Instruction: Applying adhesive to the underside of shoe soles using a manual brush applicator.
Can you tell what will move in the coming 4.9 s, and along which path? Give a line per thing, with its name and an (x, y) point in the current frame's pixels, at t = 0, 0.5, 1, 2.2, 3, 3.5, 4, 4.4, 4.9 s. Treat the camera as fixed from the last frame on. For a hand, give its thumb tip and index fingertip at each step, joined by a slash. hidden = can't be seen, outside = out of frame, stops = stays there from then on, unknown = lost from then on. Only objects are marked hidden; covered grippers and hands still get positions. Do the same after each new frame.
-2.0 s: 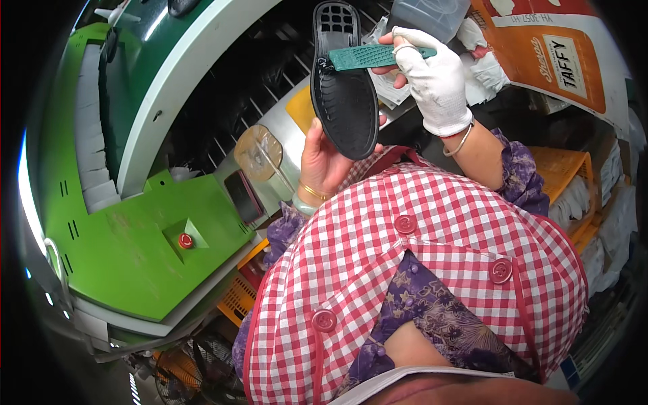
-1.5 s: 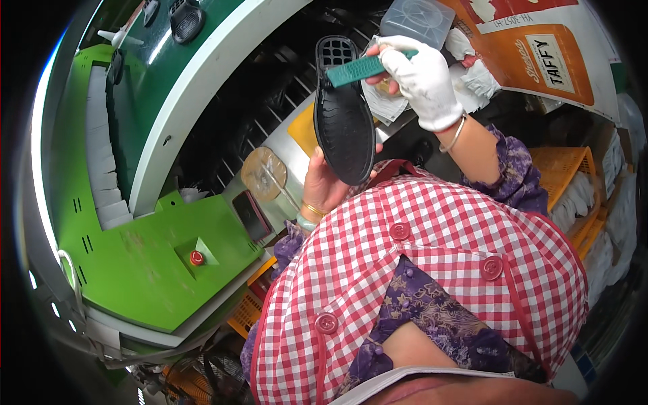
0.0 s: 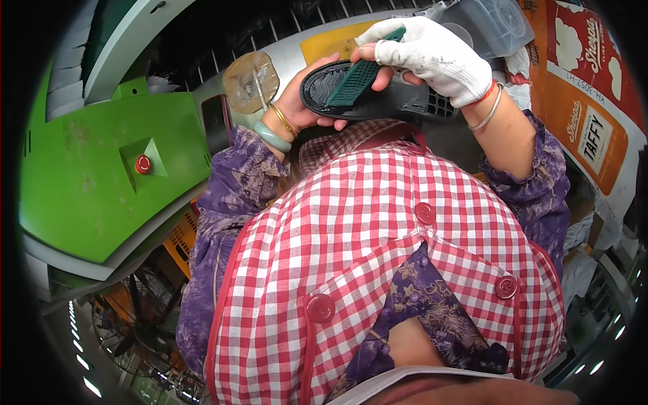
black shoe sole: (375, 93) (366, 91) (365, 74) outside hidden hidden hidden hidden hidden
green plastic brush applicator: (362, 73) (398, 77) (445, 60) (507, 29) (488, 26) (417, 34) (418, 29) (426, 25) (513, 10)
rounded tan plastic-covered pad: (251, 82) (251, 82) (251, 82) (251, 82) (251, 82) (323, 46) (363, 51) (373, 51) (393, 67)
thin white stick: (260, 92) (260, 92) (260, 92) hidden (278, 83) (313, 64) (340, 69) (281, 57) (304, 36)
left hand: (328, 53)/(355, 74) (327, 45)/(349, 63) (317, 39)/(354, 60) unknown
right hand: (367, 48)/(356, 51) (405, 54)/(396, 62) (475, 40)/(457, 40) (538, 63)/(527, 39) (503, 65)/(505, 41) (402, 63)/(401, 44) (387, 47)/(399, 39) (399, 45)/(407, 37) (481, 28)/(489, 14)

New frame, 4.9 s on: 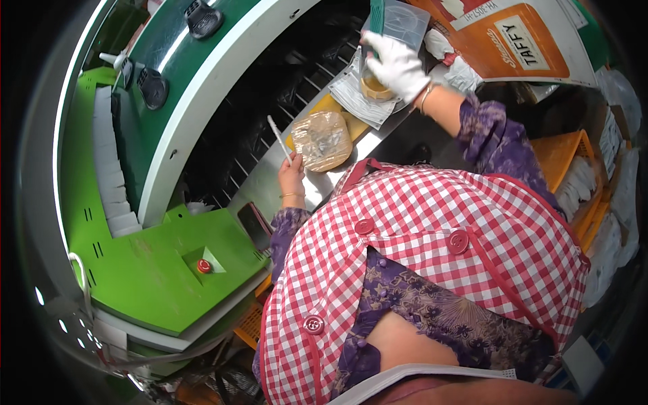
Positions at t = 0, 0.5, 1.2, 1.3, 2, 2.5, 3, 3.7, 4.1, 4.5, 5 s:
green plastic brush applicator: (377, 18) (394, 10) (395, 13) (396, 12) (393, 12) (392, 14) (392, 12) (394, 13) (400, 11) hidden hidden
thin white stick: (279, 139) (369, 105) (350, 99) (349, 96) (344, 88) (349, 82) (345, 79) (311, 49) (309, 56) (372, 89) (384, 93)
left hand: (297, 153)/(293, 151) (355, 125)/(356, 129) (336, 115)/(333, 114) (335, 111)/(332, 107) (328, 101)/(327, 102) (333, 95)/(332, 93) (331, 87)/(331, 84) (308, 77)/(301, 71) (301, 89)/(302, 81) (361, 104)/(365, 99) (380, 103)/(384, 95)
right hand: (369, 55)/(366, 39) (383, 28)/(390, 21) (385, 29)/(390, 23) (387, 28)/(392, 22) (386, 26)/(389, 21) (388, 30)/(390, 29) (386, 28)/(389, 25) (388, 29)/(390, 27) (395, 27)/(397, 24) (396, 25)/(398, 22) (399, 22)/(400, 16)

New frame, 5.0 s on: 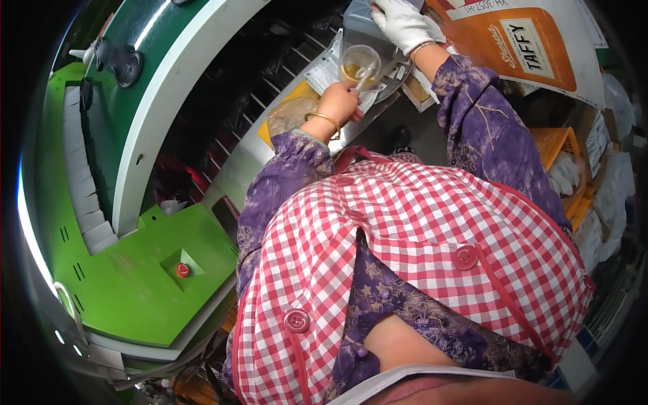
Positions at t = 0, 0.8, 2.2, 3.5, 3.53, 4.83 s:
thin white stick: (360, 83) (347, 78) (360, 104) (324, 72) (325, 72) (319, 79)
left hand: (357, 93)/(360, 86) (326, 88)/(341, 81) (343, 108)/(349, 102) (328, 89)/(326, 90) (328, 88)/(326, 90) (323, 98)/(322, 99)
right hand: (377, 11)/(378, 6) (375, 11)/(374, 3) (377, 10)/(378, 5) (335, 20)/(335, 26) (335, 20)/(335, 25) (358, 29)/(355, 31)

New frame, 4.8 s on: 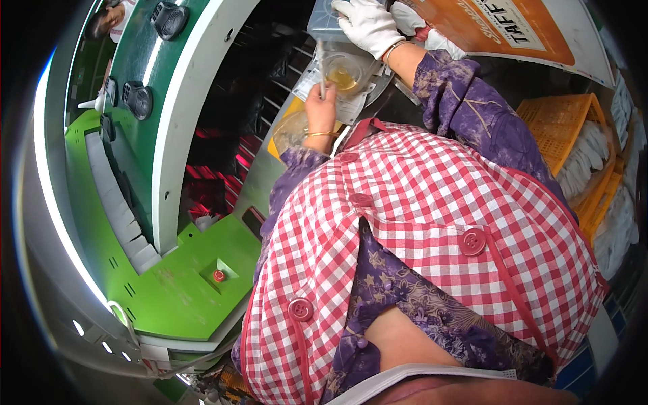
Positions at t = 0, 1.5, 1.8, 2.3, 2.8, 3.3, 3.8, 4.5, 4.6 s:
left hand: (331, 87)/(331, 87) (351, 87)/(356, 82) (351, 88)/(351, 83) (349, 89)/(353, 82) (351, 89)/(352, 86) (351, 90)/(350, 86) (343, 98)/(341, 92) (348, 92)/(353, 88) (349, 91)/(352, 88)

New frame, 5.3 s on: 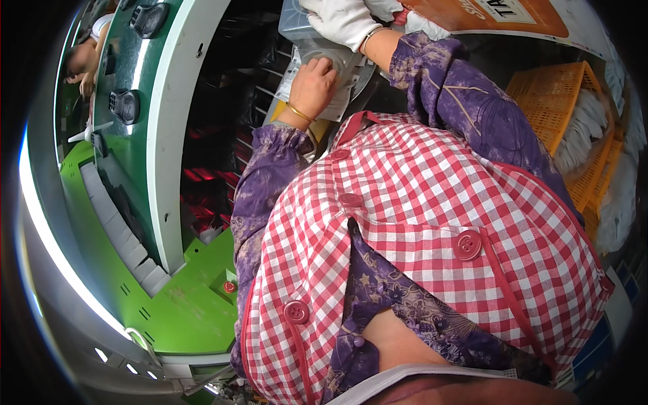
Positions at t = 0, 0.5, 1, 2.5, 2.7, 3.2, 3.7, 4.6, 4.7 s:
green plastic brush applicator: hidden (328, 14) (352, 56) (353, 35) (342, 28) (315, 14) (288, 3) hidden hidden
left hand: (333, 81)/(332, 77) (331, 83)/(327, 78) (334, 81)/(330, 78) (346, 80)/(342, 75) (344, 82)/(340, 77) (339, 75)/(333, 71) (302, 64)/(298, 63) (302, 127)/(293, 122) (307, 128)/(293, 122)
right hand: (314, 8)/(315, 10) (333, 47)/(323, 37) (359, 91)/(339, 77) (349, 72)/(332, 56) (311, 33)/(298, 17) (305, 29)/(299, 20) (296, 27)/(289, 16) (296, 17)/(290, 7) (297, 17)/(291, 8)

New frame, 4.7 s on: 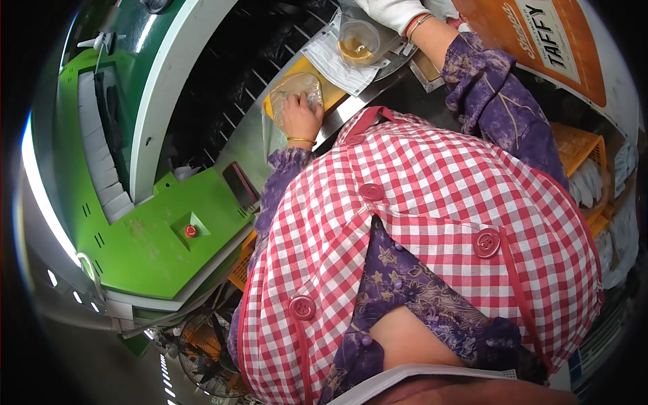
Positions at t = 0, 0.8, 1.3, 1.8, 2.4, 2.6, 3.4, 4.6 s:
thin white stick: (264, 131) (264, 131) (264, 131) (262, 120) (274, 115) (278, 107) (330, 24) hidden
left hand: (317, 104)/(305, 94) (316, 115)/(286, 100) (288, 121)/(272, 123) (271, 135)/(262, 129) (298, 112)/(292, 113) (305, 108)/(285, 107) (334, 37)/(333, 33) (356, 25)/(349, 21)

